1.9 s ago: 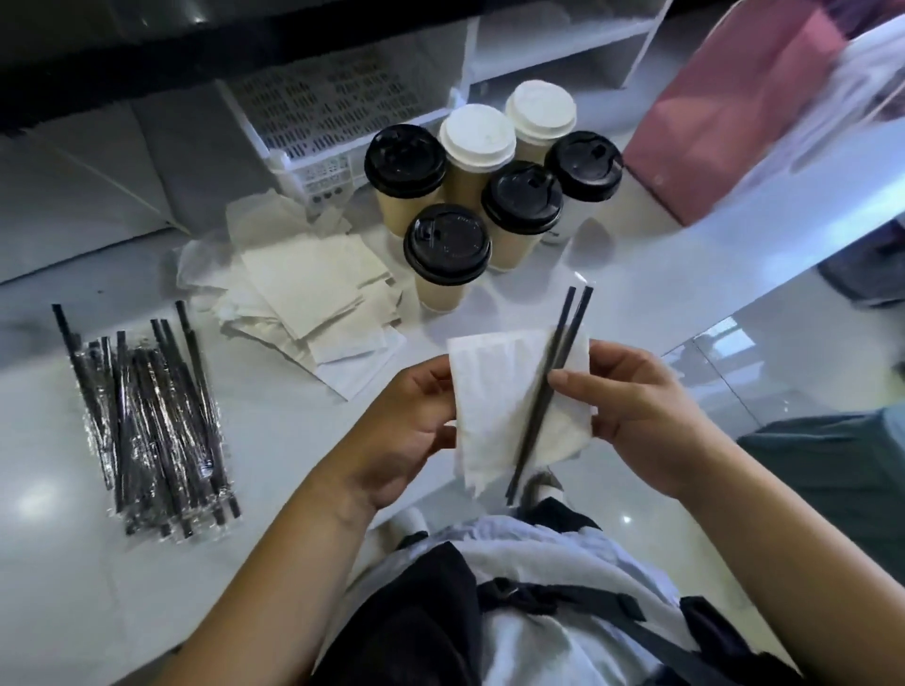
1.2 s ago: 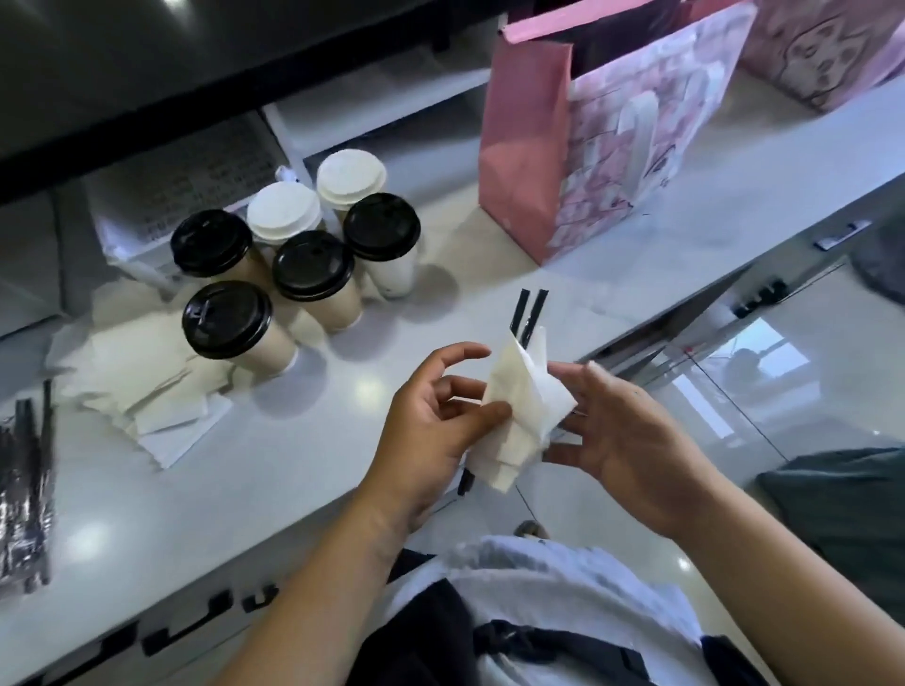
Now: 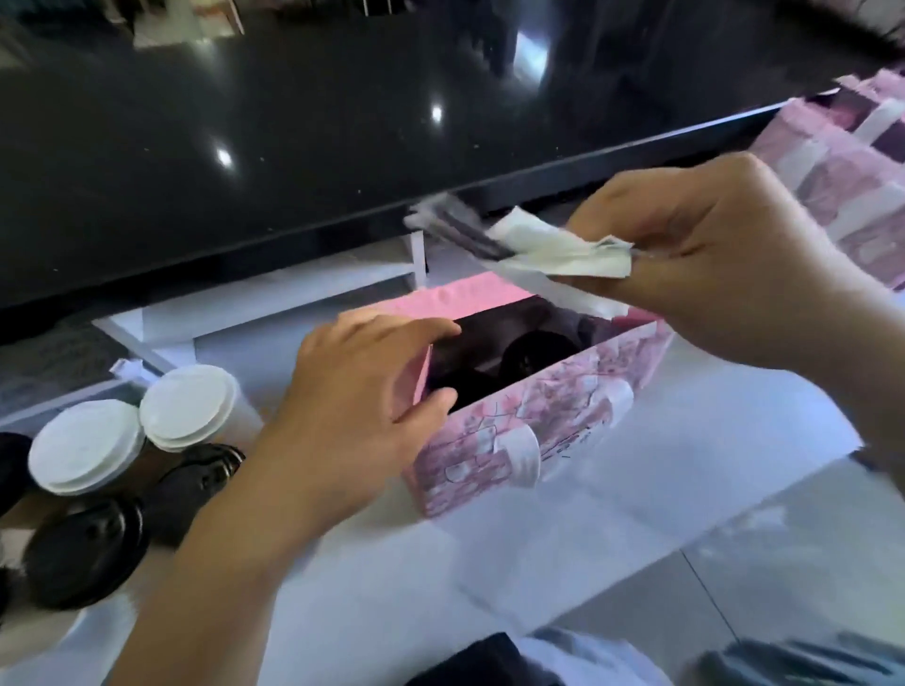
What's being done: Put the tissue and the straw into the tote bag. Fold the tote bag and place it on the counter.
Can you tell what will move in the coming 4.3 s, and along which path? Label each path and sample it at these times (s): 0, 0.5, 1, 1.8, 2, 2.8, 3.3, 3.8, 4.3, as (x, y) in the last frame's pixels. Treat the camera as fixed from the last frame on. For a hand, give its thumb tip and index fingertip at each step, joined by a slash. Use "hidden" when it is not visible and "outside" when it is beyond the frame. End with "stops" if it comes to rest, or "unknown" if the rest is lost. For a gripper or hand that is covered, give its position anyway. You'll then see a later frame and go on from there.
white tissue and black straws bundle: (537, 252) (519, 439) hidden hidden hidden hidden hidden hidden hidden
pink cat-print tote bag: (526, 389) (504, 374) (525, 384) (503, 403) (503, 400) (509, 400) (509, 401) (521, 402) (519, 405)
left hand: (462, 388)/(464, 332) (504, 481)/(454, 267) (481, 351)/(489, 263) (526, 339)/(542, 331) (505, 333)/(528, 314) (418, 398)/(437, 371) (406, 404)/(427, 404) (511, 363)/(513, 340) (430, 398)/(440, 377)
right hand: (549, 270)/(551, 264) (538, 439)/(501, 415) (701, 378)/(640, 214) (600, 333)/(603, 305) (596, 321)/(602, 315) (606, 309)/(600, 294) (615, 317)/(611, 304) (562, 353)/(555, 343) (605, 329)/(591, 331)

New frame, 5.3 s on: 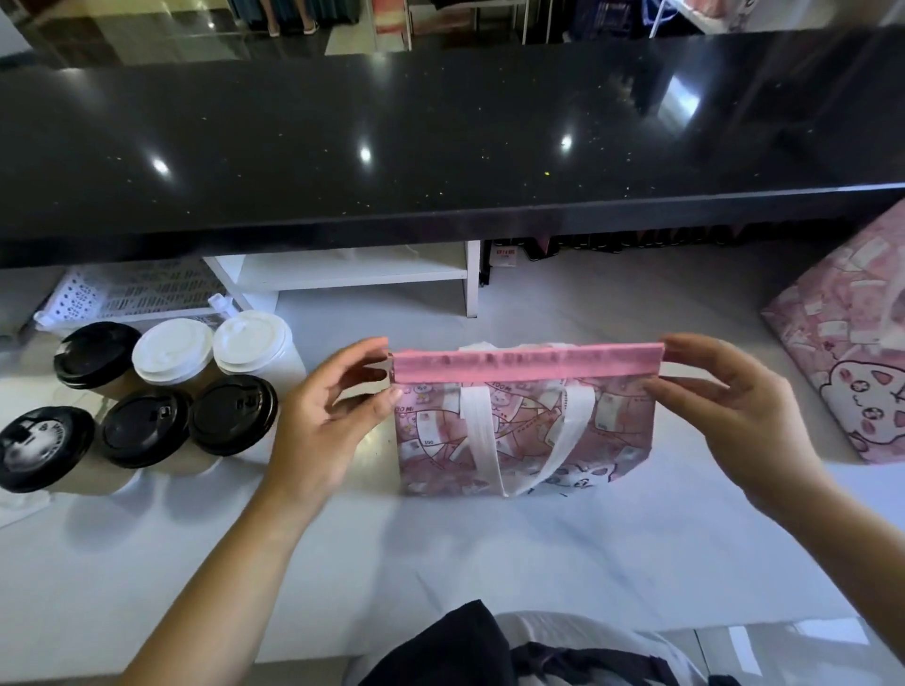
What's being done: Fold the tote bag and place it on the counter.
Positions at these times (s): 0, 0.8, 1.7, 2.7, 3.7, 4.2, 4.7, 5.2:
pink cat-print tote bag: (523, 420) (546, 453) (546, 435) (544, 409) outside outside outside outside
left hand: (405, 395)/(390, 349) (382, 434)/(394, 418) (411, 381)/(417, 356) (429, 376)/(436, 354) outside outside outside outside
right hand: (652, 388)/(655, 350) (702, 479)/(687, 459) (674, 404)/(675, 379) (696, 398)/(688, 379) outside outside outside outside

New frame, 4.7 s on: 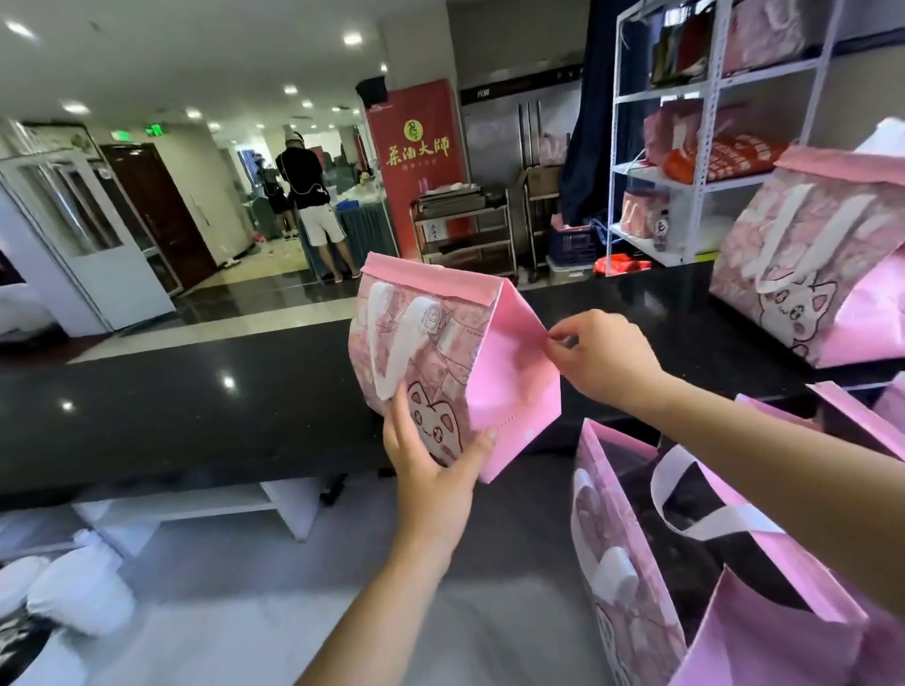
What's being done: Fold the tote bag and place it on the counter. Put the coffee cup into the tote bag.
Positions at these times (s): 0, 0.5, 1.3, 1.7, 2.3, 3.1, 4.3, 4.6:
pink cat-print tote bag: (450, 361) (564, 310) (704, 289) (702, 283) (685, 289) stops
pink cat-print tote bag: (700, 559) (700, 559) (700, 559) (700, 559) (637, 599) (325, 669) (175, 684) (160, 682)
left hand: (495, 433)/(411, 373) (578, 347)/(526, 294) (724, 316)/(675, 272) (693, 355)/(654, 303) (582, 481)/(579, 483) (112, 681)/(127, 648) outside (75, 599)/(86, 545)
right hand: (547, 339)/(546, 356) (654, 312)/(647, 330) (759, 353)/(790, 285) (765, 386)/(783, 335) (747, 584)/(733, 534) (340, 580)/(331, 564) outside/(144, 625) outside/(143, 630)

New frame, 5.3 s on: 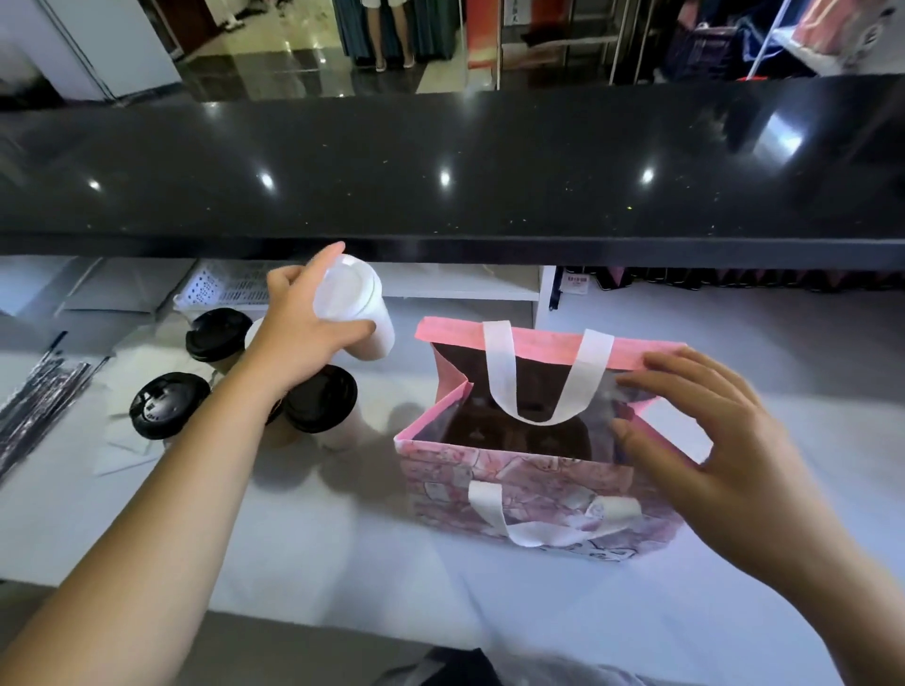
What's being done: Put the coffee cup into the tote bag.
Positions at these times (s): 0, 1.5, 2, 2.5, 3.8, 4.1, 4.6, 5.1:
pink cat-print tote bag: (540, 438) (540, 438) (540, 438) (526, 459) (532, 459) (532, 466) (536, 465) (538, 480)
white cup with white lid: (353, 304) (623, 316) (555, 298) (574, 382) (467, 410) (459, 433) (456, 433) (478, 440)
left hand: (367, 322)/(342, 243) (649, 405)/(570, 165) (444, 373)/(464, 326) (427, 488)/(506, 336) (404, 483)/(483, 315) (409, 478)/(482, 313) (414, 467)/(484, 312) (429, 385)/(456, 292)
right hand: (624, 428)/(613, 384) (668, 381)/(619, 225) (543, 345)/(586, 194) (531, 443)/(613, 309) (469, 438)/(448, 363) (463, 444)/(434, 389) (452, 448)/(445, 398) (500, 467)/(530, 416)

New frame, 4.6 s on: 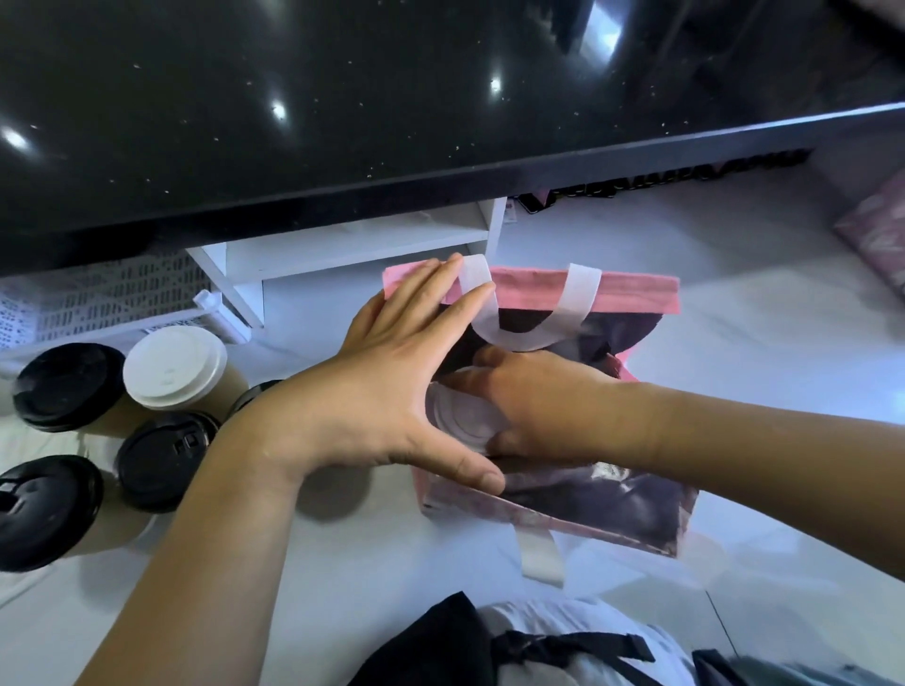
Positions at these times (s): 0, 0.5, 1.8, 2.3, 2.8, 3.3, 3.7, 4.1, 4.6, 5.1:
pink cat-print tote bag: (549, 417) (550, 431) (550, 431) (550, 431) (550, 431) (585, 421) (676, 432) (613, 419) (577, 403) (554, 398)
white cup with white lid: (464, 414) (504, 414) stops
white cup with black lid: (254, 399) (254, 399) (368, 391) (689, 309) (723, 301) (689, 354) (661, 370) (663, 380) (603, 411) (591, 433)
left hand: (510, 495)/(500, 271) (485, 386)/(477, 255) (427, 535)/(438, 179) (697, 451)/(623, 230) (679, 415)/(671, 242) (625, 493)/(647, 480) (582, 409)/(624, 337) (632, 541)/(615, 323) (631, 518)/(587, 305) (638, 516)/(581, 309)
right hand: (474, 434)/(441, 380) (610, 458)/(609, 385) (509, 564)/(511, 237) outside/(731, 156) (886, 320)/(763, 186) (773, 420)/(681, 320) (723, 426)/(637, 352) (721, 399)/(632, 364) (646, 420)/(566, 400) (625, 425)/(563, 421)

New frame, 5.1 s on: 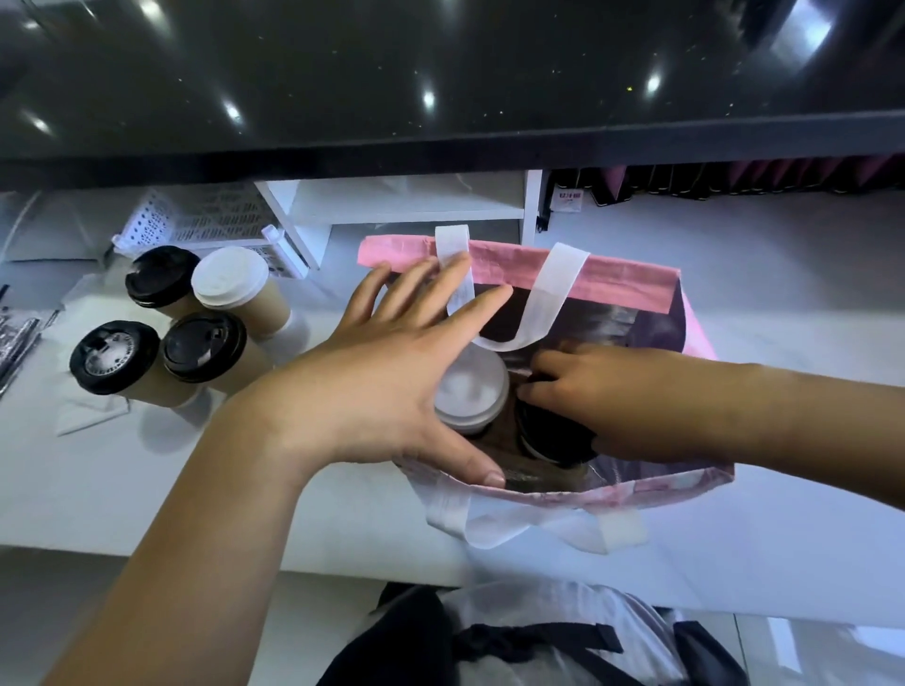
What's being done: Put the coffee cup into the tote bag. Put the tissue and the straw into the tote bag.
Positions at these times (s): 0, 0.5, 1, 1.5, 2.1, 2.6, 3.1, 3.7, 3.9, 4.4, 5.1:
white tissue: hidden hidden hidden hidden hidden (93, 346) (21, 415) outside outside (57, 423) outside
white tissue: hidden hidden hidden hidden hidden hidden (8, 330) (8, 330) (8, 330) (91, 335) outside
left hand: (508, 484)/(519, 271) (505, 472)/(517, 268) (369, 341)/(332, 239) (170, 543)/(101, 498) (56, 447)/(49, 417) (64, 365)/(76, 350) (1, 431)/outside outside outside (71, 350)/(71, 339) outside
right hand: (584, 421)/(523, 401) (593, 408)/(526, 395) (481, 380)/(437, 327) (148, 548)/(159, 470) (122, 493)/(175, 436) (169, 487)/(203, 441) (158, 488)/(188, 455) outside outside (86, 429)/(62, 421) outside

